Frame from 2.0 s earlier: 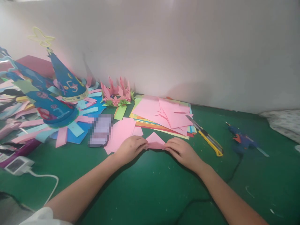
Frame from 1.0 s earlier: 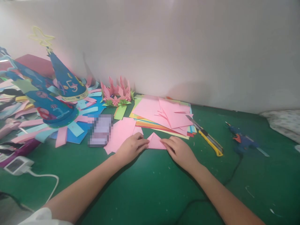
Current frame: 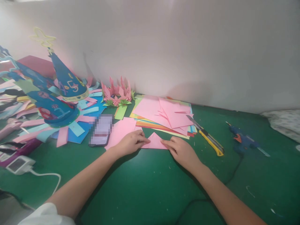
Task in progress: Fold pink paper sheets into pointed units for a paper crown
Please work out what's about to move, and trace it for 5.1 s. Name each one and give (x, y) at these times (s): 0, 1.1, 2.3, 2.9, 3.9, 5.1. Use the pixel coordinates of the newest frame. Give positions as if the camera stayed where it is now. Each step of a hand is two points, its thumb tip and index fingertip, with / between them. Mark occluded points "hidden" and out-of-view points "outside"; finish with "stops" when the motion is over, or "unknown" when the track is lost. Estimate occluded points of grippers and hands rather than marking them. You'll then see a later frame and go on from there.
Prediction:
left hand: (146, 143)/(151, 142) (148, 142)/(152, 146) (144, 147)/(151, 143) (145, 146)/(148, 144) (146, 146)/(147, 146) (152, 140)/(152, 142)
right hand: (168, 144)/(161, 141) (167, 149)/(153, 147) (161, 151)/(148, 147) (162, 151)/(146, 145) (164, 151)/(147, 144) (162, 141)/(162, 142)

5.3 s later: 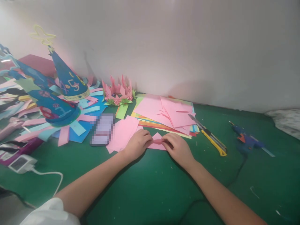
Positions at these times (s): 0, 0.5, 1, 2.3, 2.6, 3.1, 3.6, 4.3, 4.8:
left hand: (153, 140)/(153, 142) (152, 140)/(153, 144) (153, 137)/(151, 140) (152, 143)/(152, 146) (150, 145)/(152, 146) (150, 147)/(156, 145) (151, 147)/(157, 146) (151, 146)/(155, 144) (148, 143)/(152, 145)
right hand: (163, 141)/(162, 142) (164, 143)/(160, 143) (161, 140)/(162, 142) (166, 144)/(162, 146) (167, 145)/(161, 146) (169, 144)/(163, 145) (165, 145)/(160, 144) (166, 148)/(156, 144) (162, 144)/(156, 139)

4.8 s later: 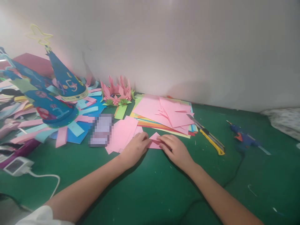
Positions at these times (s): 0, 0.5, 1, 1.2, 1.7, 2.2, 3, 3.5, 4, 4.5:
folded pink paper triangle: (155, 141) (156, 142) (155, 141) (155, 141) (156, 141) (155, 140) (161, 143) (169, 137) (172, 139) (172, 139)
left hand: (147, 144)/(151, 145) (147, 144)/(153, 144) (147, 143)/(152, 143) (147, 144)/(152, 144) (148, 145)/(151, 146) (148, 147)/(150, 147) (153, 135)/(161, 130) (155, 134)/(161, 130) (159, 140)/(167, 136) (169, 148)/(171, 139)
right hand: (161, 144)/(155, 139) (162, 143)/(156, 139) (161, 145)/(155, 141) (160, 147)/(154, 142) (164, 146)/(157, 144) (159, 150)/(153, 143) (157, 150)/(158, 142) (163, 141)/(166, 133) (175, 131)/(173, 132) (175, 132)/(172, 131)

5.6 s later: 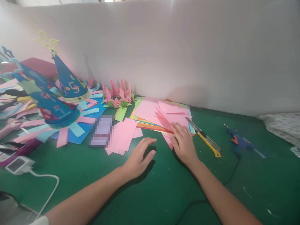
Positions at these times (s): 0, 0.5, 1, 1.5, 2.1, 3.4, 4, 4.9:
pink square paper sheet: (165, 121) (149, 141) (153, 152) (153, 152) (151, 145) (159, 148) (158, 155) (157, 149)
left hand: (154, 150)/(157, 139) (144, 135)/(147, 129) (147, 138)/(146, 128) (146, 138)/(144, 127) (144, 137)/(141, 127) (152, 148)/(154, 148) (156, 151)/(151, 147) (153, 145)/(146, 137)
right hand: (172, 137)/(169, 125) (161, 154)/(154, 146) (170, 142)/(172, 138) (172, 138)/(169, 139) (165, 152)/(155, 150) (165, 145)/(167, 144) (163, 146)/(169, 133) (158, 149)/(157, 152)

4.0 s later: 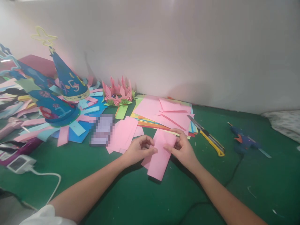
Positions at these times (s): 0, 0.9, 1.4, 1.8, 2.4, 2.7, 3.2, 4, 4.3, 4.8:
pink square paper sheet: (160, 154) (159, 148) (159, 148) (159, 149) (157, 149) (159, 151) (158, 155) (151, 151) stops
left hand: (158, 150)/(153, 146) (155, 144)/(147, 136) (154, 143)/(146, 137) (154, 143)/(145, 139) (153, 144)/(153, 141) (152, 147)/(155, 134) (151, 150)/(156, 137) (145, 146)/(152, 136) stops
right hand: (165, 145)/(171, 131) (160, 148)/(159, 151) (159, 147)/(161, 152) (159, 147)/(162, 154) (162, 142)/(166, 152) (161, 142)/(168, 153) (162, 142)/(166, 152) (156, 152)/(150, 150) stops

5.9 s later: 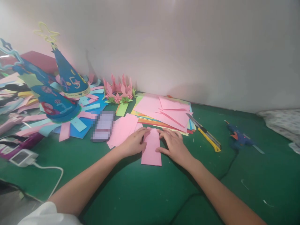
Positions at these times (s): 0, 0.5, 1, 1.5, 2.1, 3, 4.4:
pink square paper sheet: (152, 148) (152, 147) (151, 147) (151, 147) (151, 147) (156, 141) (156, 143)
left hand: (144, 142)/(152, 131) (144, 142)/(151, 131) (143, 142)/(149, 132) (143, 143)/(150, 132) (143, 142)/(152, 131) (150, 136)/(149, 125) (150, 133)/(148, 125)
right hand: (156, 146)/(157, 135) (156, 147)/(159, 139) (155, 169)/(162, 167) (160, 146)/(157, 146) (157, 145)/(157, 140) (165, 143)/(158, 139) (165, 145)/(159, 144)

